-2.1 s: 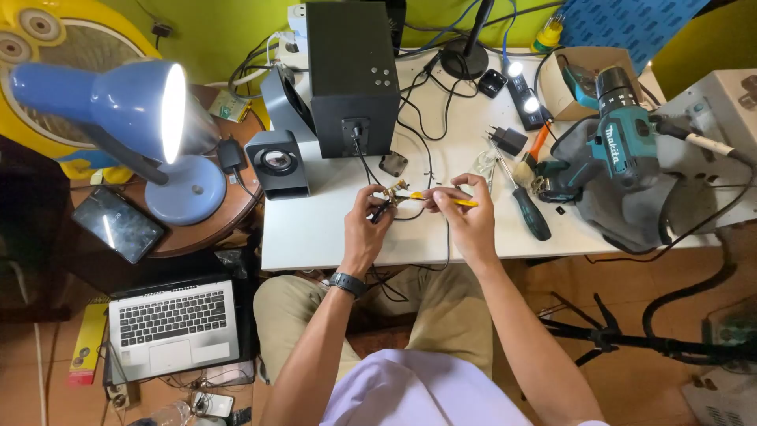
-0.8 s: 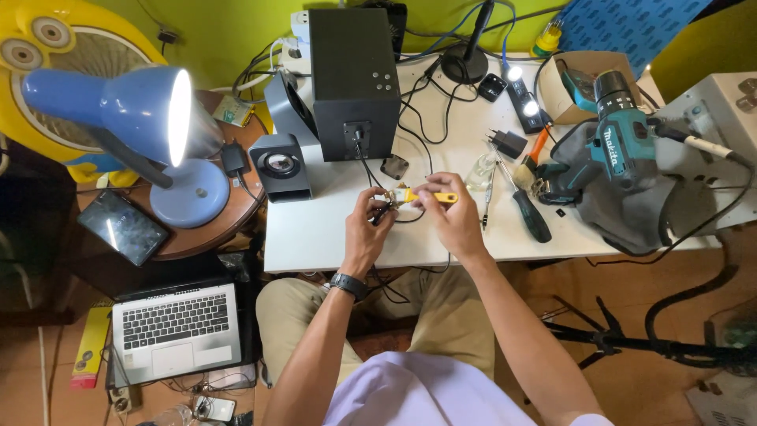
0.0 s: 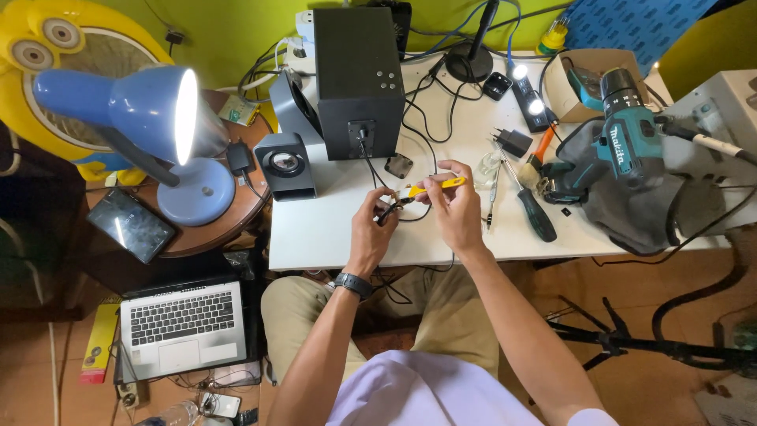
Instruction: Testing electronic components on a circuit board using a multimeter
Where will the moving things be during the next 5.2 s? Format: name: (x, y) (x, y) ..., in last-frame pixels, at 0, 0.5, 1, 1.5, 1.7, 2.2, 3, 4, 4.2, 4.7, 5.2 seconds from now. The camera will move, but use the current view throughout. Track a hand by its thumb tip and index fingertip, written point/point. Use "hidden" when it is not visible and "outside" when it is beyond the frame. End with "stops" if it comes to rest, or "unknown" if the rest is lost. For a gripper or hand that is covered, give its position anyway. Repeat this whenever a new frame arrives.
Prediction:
small yellow brush: (433, 187) (426, 181) (422, 187) (435, 178) (431, 183) (437, 178) (421, 180) (426, 170) (423, 168) (413, 182) (412, 182)
right hand: (429, 181)/(440, 166) (413, 176)/(422, 164) (408, 182)/(409, 178) (426, 173)/(426, 169) (421, 178)/(420, 175) (430, 175)/(426, 164) (413, 172)/(413, 173) (416, 166)/(418, 164) (413, 161)/(412, 160) (405, 177)/(402, 177) (403, 178)/(401, 180)

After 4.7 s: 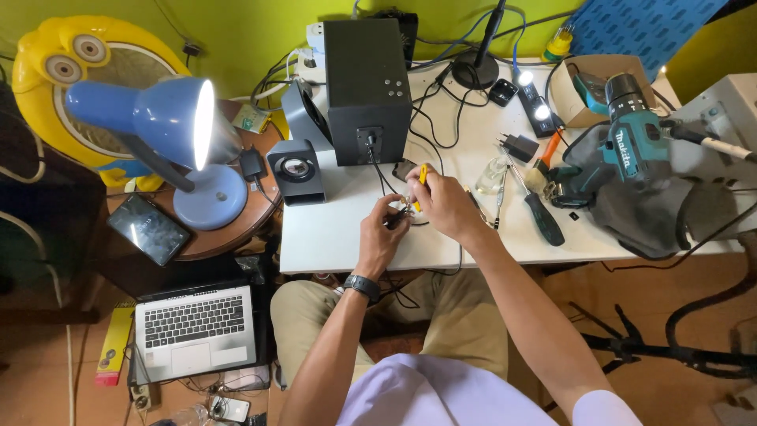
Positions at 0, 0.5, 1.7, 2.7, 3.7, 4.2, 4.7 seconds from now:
small yellow brush: (421, 186) (420, 185) (435, 181) stops
right hand: (413, 180)/(411, 181) (411, 182)/(409, 184) (425, 174)/(427, 180) (426, 180)/(426, 183) (428, 181)/(426, 186) (428, 178)/(426, 183) (433, 176)/(428, 179)

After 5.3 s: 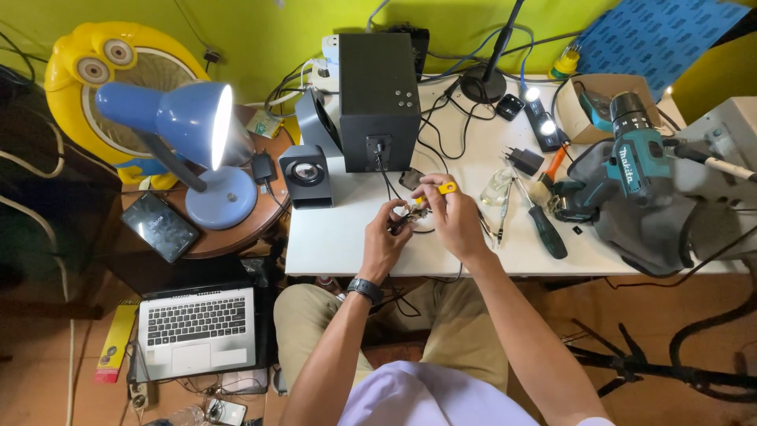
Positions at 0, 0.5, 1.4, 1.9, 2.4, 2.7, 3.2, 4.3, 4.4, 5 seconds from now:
small green circuit board with black cables: (413, 213) (407, 214) (407, 211) (404, 199) (380, 197) (381, 197) (385, 201) (391, 204) stops
small yellow brush: (436, 193) (427, 192) (439, 195) (479, 187) (422, 197) (417, 190) (443, 193) (420, 200) (435, 192) (428, 198)
left hand: (411, 228)/(402, 203) (411, 230)/(402, 205) (412, 223)/(399, 202) (401, 211)/(397, 199) (369, 202)/(384, 209) (372, 204)/(387, 210) (371, 207)/(389, 218) (385, 211)/(385, 225) stops
right hand: (426, 185)/(421, 182) (419, 184)/(417, 188) (439, 183)/(431, 186) (479, 184)/(474, 180) (416, 196)/(411, 191) (416, 188)/(408, 185) (442, 187)/(432, 188) (423, 194)/(416, 198) (434, 187)/(425, 189) (428, 191)/(419, 192)

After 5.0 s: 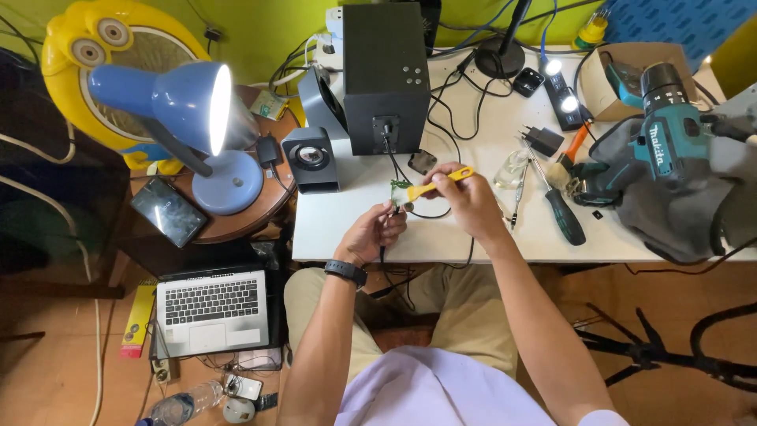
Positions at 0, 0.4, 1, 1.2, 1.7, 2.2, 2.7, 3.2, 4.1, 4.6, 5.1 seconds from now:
small green circuit board with black cables: (399, 192) (394, 191) (392, 189) (392, 190) (406, 192) (431, 200) (421, 196) (406, 193) (431, 211) (513, 175) (430, 209)
small yellow brush: (434, 183) (450, 173) (424, 184) (422, 181) (469, 186) (456, 210) (461, 205) (475, 191) (493, 243) stops
left hand: (392, 198)/(388, 213) (382, 197)/(385, 213) (381, 196)/(395, 205) (383, 196)/(399, 204) (412, 211)/(402, 200) (426, 221)/(414, 198) (418, 209)/(406, 186) (396, 201)/(413, 214) (420, 211)/(421, 240) (359, 262)/(363, 263) (323, 184)/(329, 164)
right hand: (434, 175)/(424, 177) (453, 163)/(443, 164) (429, 176)/(422, 177) (430, 174)/(422, 177) (474, 179)/(463, 179) (453, 210)/(450, 201) (459, 203)/(464, 191) (474, 189)/(482, 175) (422, 233)/(435, 198) (496, 190)/(525, 163) (415, 224)/(439, 201)

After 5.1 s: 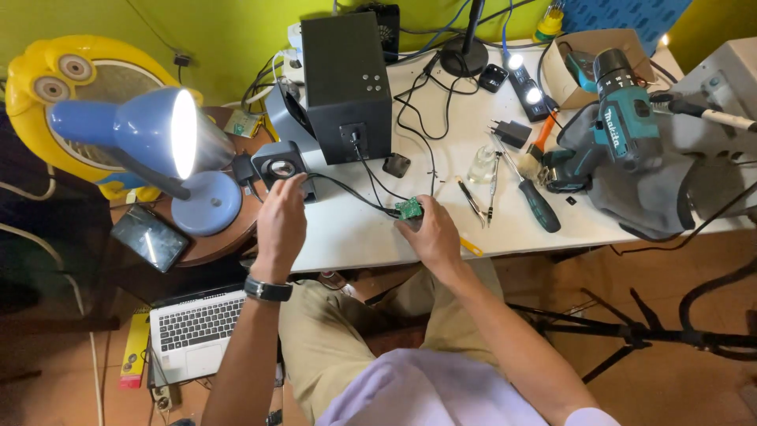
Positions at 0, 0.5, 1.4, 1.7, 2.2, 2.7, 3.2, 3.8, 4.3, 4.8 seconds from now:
small green circuit board with black cables: (409, 209) (410, 205) (473, 150) (465, 139) (430, 195) (431, 199) (421, 208) stops
left hand: (299, 194)/(304, 174) (347, 234)/(350, 219) (334, 311)/(340, 304) (210, 238)/(212, 232) (245, 166)/(241, 164) (255, 197)/(246, 182) (396, 212)/(401, 193) (408, 215)/(405, 194) (420, 254)/(417, 233) (446, 216)/(444, 204)
right hand: (396, 226)/(418, 201) (394, 218)/(420, 197) (458, 154)/(471, 132) (445, 147)/(463, 125) (413, 199)/(428, 185) (418, 203)/(428, 189) (408, 225)/(414, 197) (414, 225)/(427, 193) (446, 247)/(445, 242) (457, 243)/(457, 236)

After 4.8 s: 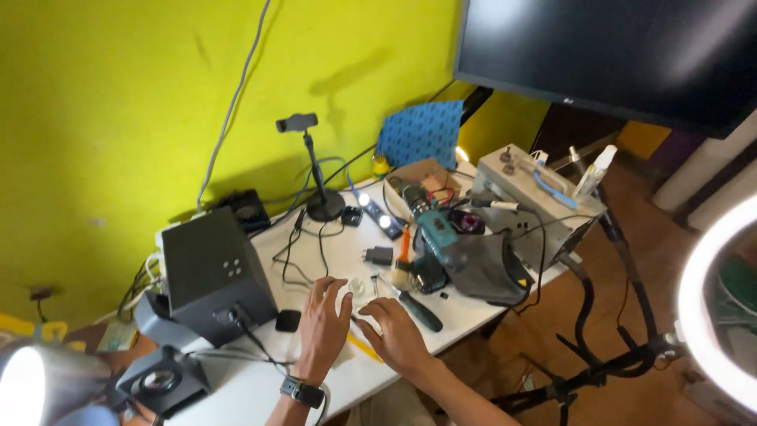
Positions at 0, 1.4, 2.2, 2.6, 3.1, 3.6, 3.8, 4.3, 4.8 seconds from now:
teal multimeter: hidden (443, 112) outside outside outside (565, 49) (411, 98) (241, 252) (211, 285)
red and black test leads: hidden hidden (517, 77) (577, 60) outside (410, 70) (313, 241) (239, 295) (249, 343)
left hand: (347, 295)/(345, 283) (445, 123)/(421, 123) (492, 106)/(493, 105) (440, 43)/(435, 73) outside outside (343, 124)/(359, 138) (255, 220)/(256, 230) (213, 222)/(210, 252)
right hand: (358, 321)/(360, 312) (438, 139)/(458, 121) outside outside (654, 13)/outside (591, 61)/(512, 13) (380, 104)/(404, 40) (261, 276)/(224, 217) (227, 303)/(202, 269)

